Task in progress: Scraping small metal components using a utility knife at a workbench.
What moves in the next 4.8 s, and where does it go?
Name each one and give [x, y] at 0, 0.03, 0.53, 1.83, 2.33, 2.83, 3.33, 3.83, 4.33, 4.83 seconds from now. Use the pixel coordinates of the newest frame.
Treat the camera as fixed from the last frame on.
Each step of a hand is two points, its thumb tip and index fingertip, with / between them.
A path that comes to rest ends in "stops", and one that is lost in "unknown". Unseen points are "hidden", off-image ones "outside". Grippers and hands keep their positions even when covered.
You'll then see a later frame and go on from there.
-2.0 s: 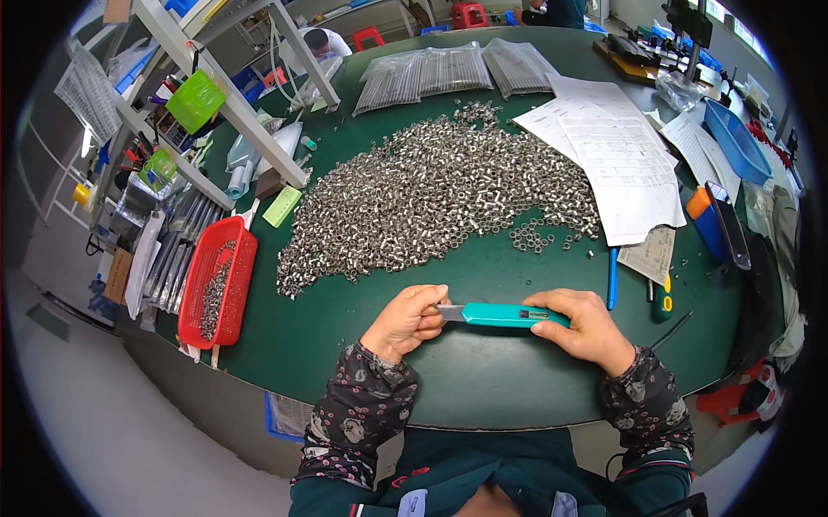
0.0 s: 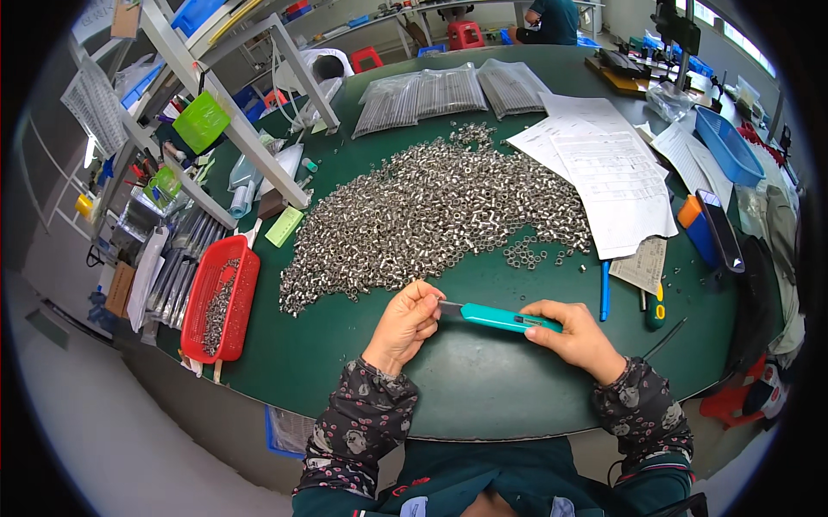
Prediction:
teal utility knife: [501, 319] [501, 320] [517, 289] [500, 320] [505, 298] [504, 310] [500, 317] [505, 301] [501, 320] [501, 316]
right hand: [528, 335]/[526, 320] [528, 335]/[526, 320] [544, 315]/[549, 289] [526, 335]/[523, 322] [531, 330]/[537, 308] [529, 331]/[533, 309] [527, 336]/[528, 320] [530, 332]/[536, 311] [528, 335]/[528, 322] [530, 335]/[532, 321]

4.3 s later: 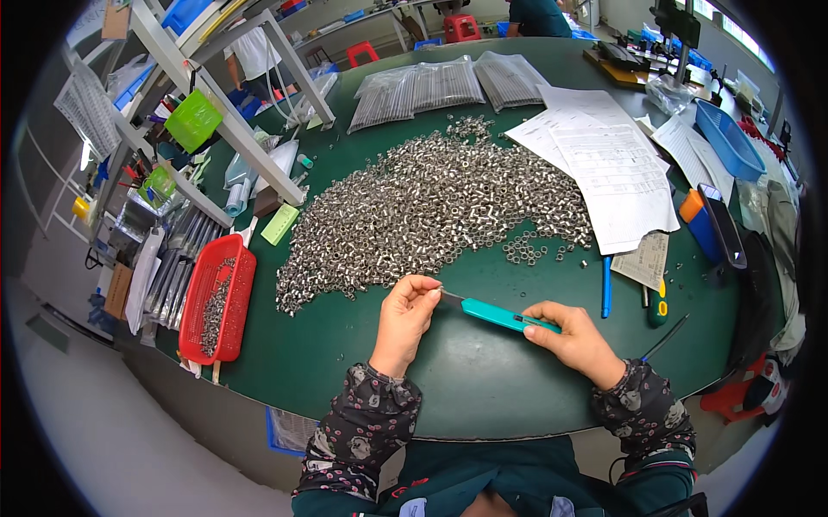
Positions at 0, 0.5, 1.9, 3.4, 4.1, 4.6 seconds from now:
teal utility knife: [499, 317] [500, 313] [585, 209] [497, 314] stops
left hand: [436, 293]/[436, 284] [432, 290]/[431, 283] [552, 262]/[537, 253] [429, 286]/[435, 277] [430, 287]/[440, 284] [429, 286]/[440, 286]
right hand: [528, 332]/[527, 319] [529, 332]/[531, 317] [597, 256]/[591, 245] [524, 332]/[524, 318] stops

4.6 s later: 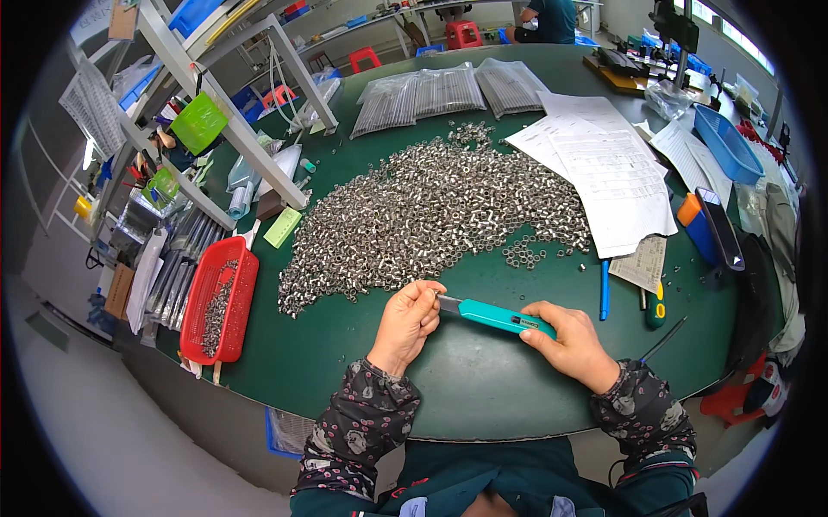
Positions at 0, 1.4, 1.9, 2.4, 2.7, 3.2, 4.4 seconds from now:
small metal ring: [437, 295] [437, 306] [434, 313] [435, 326] [442, 330] [438, 302] [438, 299]
left hand: [430, 289]/[442, 289] [430, 288]/[439, 300] [431, 290]/[433, 309] [439, 306]/[429, 326] [446, 313]/[432, 332] [431, 294]/[437, 303] [434, 298]/[441, 292]
right hand: [526, 336]/[528, 316] [527, 335]/[530, 317] [526, 337]/[529, 319] [532, 339]/[535, 318] [539, 336]/[542, 314] [540, 331]/[545, 312] [530, 331]/[533, 316]

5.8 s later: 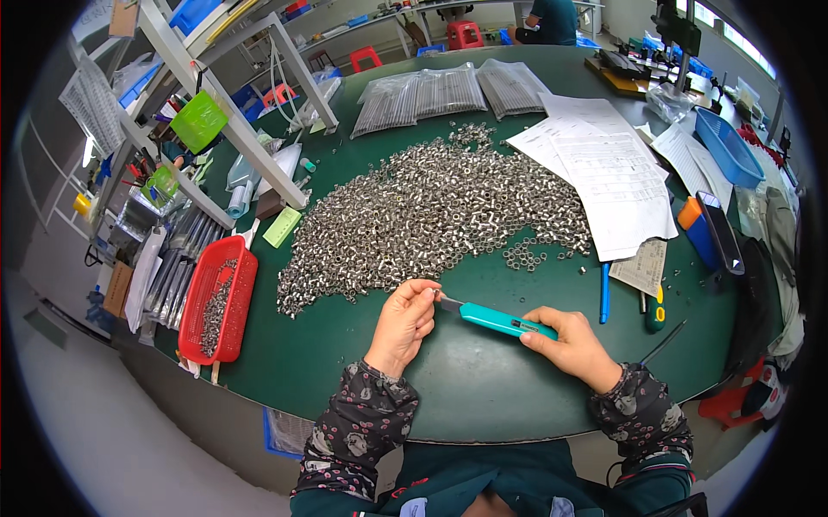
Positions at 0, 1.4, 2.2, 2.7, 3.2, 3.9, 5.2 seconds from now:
teal utility knife: [498, 322] [500, 319] [614, 206] [586, 222] [507, 308] [503, 319] [501, 322]
small metal ring: hidden hidden hidden hidden [436, 286] [443, 297] [440, 307]
left hand: [429, 290]/[436, 284] [439, 296]/[439, 286] [537, 285]/[533, 276] [559, 272]/[553, 270] [428, 286]/[437, 281] [434, 288]/[443, 292] [434, 288]/[440, 304]
right hand: [525, 338]/[527, 326] [527, 337]/[531, 324] [618, 254]/[607, 250] [597, 263]/[590, 257] [532, 327]/[536, 315] [527, 335]/[529, 324] [529, 334]/[533, 323]

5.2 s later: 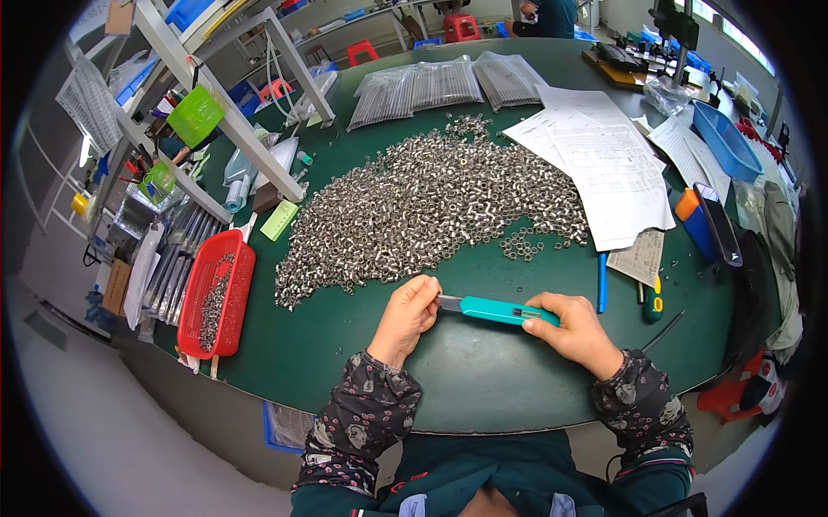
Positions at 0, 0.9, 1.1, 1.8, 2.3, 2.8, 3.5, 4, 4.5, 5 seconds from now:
teal utility knife: [498, 311] [500, 316] [504, 314] [509, 307] [505, 305] [500, 308] [517, 288] [503, 303] [497, 307] [500, 300]
small metal ring: [437, 297] [436, 314] [441, 319] [450, 308] [440, 285] [440, 290] [427, 276] stops
left hand: [431, 278]/[438, 294] [444, 296]/[427, 315] [452, 300]/[430, 318] [449, 291]/[439, 314] [430, 283]/[437, 278] [432, 284]/[440, 283] [419, 274]/[435, 275] [422, 274]/[434, 274] [431, 278]/[438, 274] [425, 274]/[434, 273]
right hand: [527, 324]/[531, 313] [533, 324]/[539, 307] [539, 318]/[547, 300] [551, 316]/[555, 300] [531, 321]/[538, 311] [527, 322]/[533, 316] [544, 308]/[552, 291] [528, 320]/[535, 305] [525, 322]/[526, 319] [522, 326]/[532, 315]

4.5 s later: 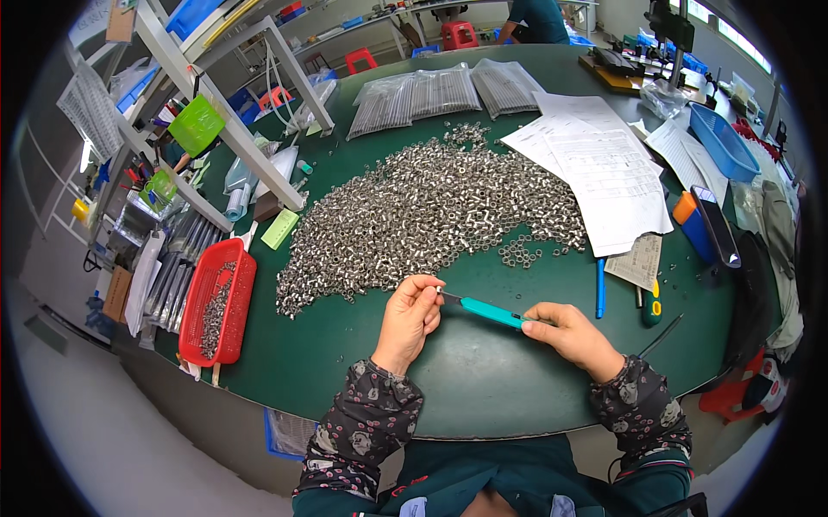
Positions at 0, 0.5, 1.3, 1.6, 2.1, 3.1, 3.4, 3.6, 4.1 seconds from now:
teal utility knife: [497, 314] [499, 308] [506, 300] [501, 306] [498, 312] [502, 301] [504, 307] [502, 312] [502, 315]
right hand: [524, 329]/[526, 326] [522, 332]/[531, 322] [529, 324]/[540, 313] [525, 327]/[536, 318] [523, 332]/[532, 326] [531, 322]/[543, 310] [528, 326]/[538, 317] [526, 329]/[536, 322] [525, 332]/[534, 326]

